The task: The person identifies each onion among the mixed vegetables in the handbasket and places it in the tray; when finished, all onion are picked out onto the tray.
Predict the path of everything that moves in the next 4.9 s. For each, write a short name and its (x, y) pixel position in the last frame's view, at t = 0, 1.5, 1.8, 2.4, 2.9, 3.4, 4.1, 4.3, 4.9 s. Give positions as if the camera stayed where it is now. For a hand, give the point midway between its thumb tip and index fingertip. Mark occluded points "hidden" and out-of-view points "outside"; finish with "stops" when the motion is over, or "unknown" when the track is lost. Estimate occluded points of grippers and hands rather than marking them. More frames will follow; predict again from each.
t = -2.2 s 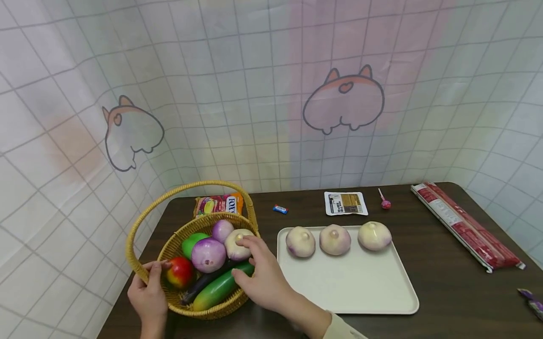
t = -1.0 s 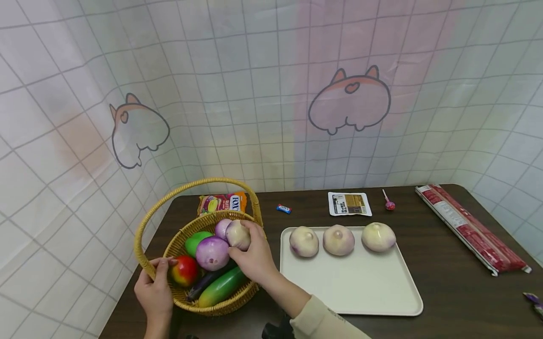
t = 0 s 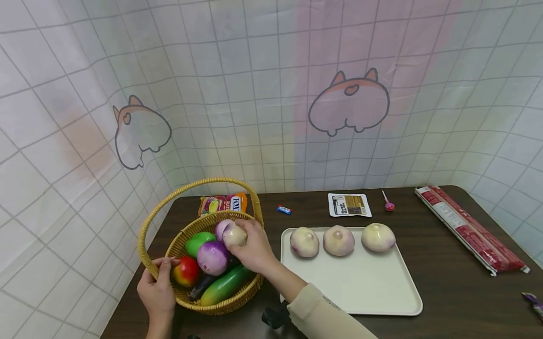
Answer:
white onion with purple tinge: (236, 236) (231, 243) (237, 247) (255, 256) (281, 260) (301, 271) (341, 270) (349, 269) (378, 266)
right hand: (233, 231) (227, 235) (232, 239) (250, 248) (276, 253) (293, 265) (333, 262) (340, 261) (368, 257)

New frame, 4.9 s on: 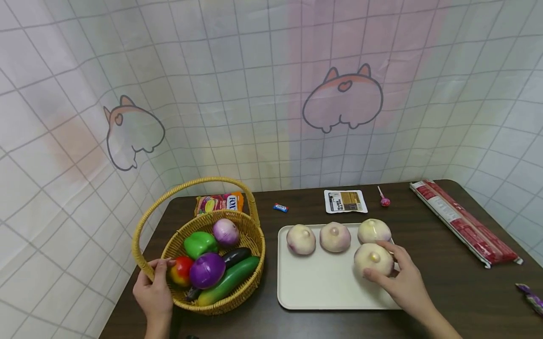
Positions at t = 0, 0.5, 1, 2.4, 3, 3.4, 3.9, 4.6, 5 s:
white onion with purple tinge: (373, 262) (383, 265) stops
right hand: (364, 253) (372, 255) (375, 254) (378, 252) (383, 242) (355, 237) (312, 233) (267, 248) (244, 253)

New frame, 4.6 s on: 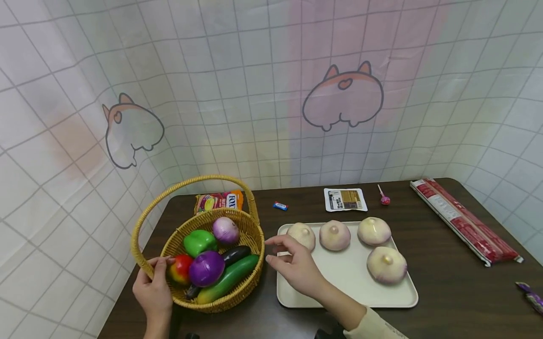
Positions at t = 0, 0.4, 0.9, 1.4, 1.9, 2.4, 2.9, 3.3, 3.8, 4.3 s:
dark purple onion: (207, 268) (207, 268) (207, 268) (207, 268) (206, 269) (205, 268) (211, 263) (217, 265) (248, 260) (274, 266)
right hand: (266, 247) (243, 251) (229, 240) (213, 246) (203, 257) (201, 259) (202, 257) (211, 265) (243, 259) (269, 262)

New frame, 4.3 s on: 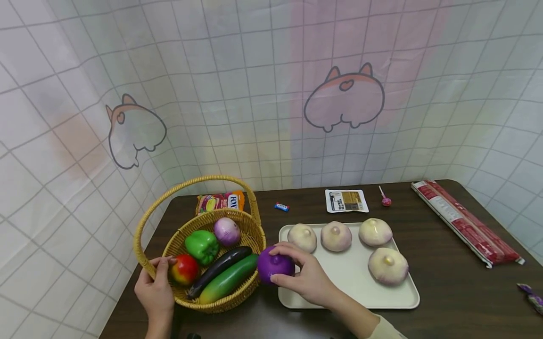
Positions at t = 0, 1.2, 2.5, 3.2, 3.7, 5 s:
dark purple onion: (276, 266) (323, 270) (343, 267) stops
right hand: (271, 262) (316, 263) (335, 262) (337, 262) (337, 260) (305, 253)

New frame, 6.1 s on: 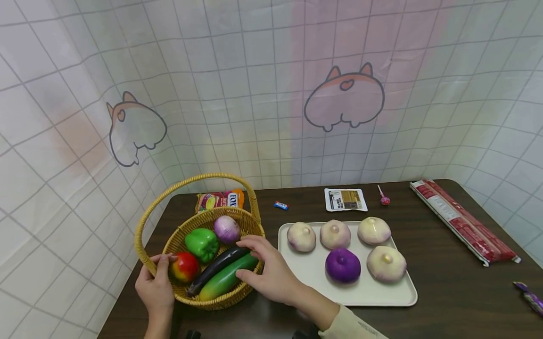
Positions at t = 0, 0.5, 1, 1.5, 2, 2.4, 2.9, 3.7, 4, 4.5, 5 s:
light purple onion: (227, 230) (227, 230) (227, 230) (226, 228) (226, 228) (223, 228) (223, 230) (222, 230) (223, 229) (227, 233) (241, 244)
right hand: (238, 254) (231, 241) (228, 230) (226, 223) (224, 220) (220, 225) (221, 228) (221, 227) (221, 225) (224, 228) (239, 236)

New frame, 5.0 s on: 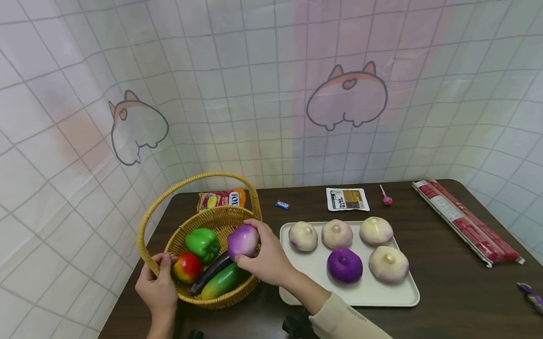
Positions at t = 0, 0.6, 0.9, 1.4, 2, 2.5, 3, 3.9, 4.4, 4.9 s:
light purple onion: (243, 243) (260, 250) (267, 254) (282, 267) (293, 272) (296, 272) (296, 269) (300, 267) stops
right hand: (241, 235) (258, 243) (262, 248) (276, 263) (286, 268) (291, 267) (292, 264) (297, 253) (305, 242) (297, 256)

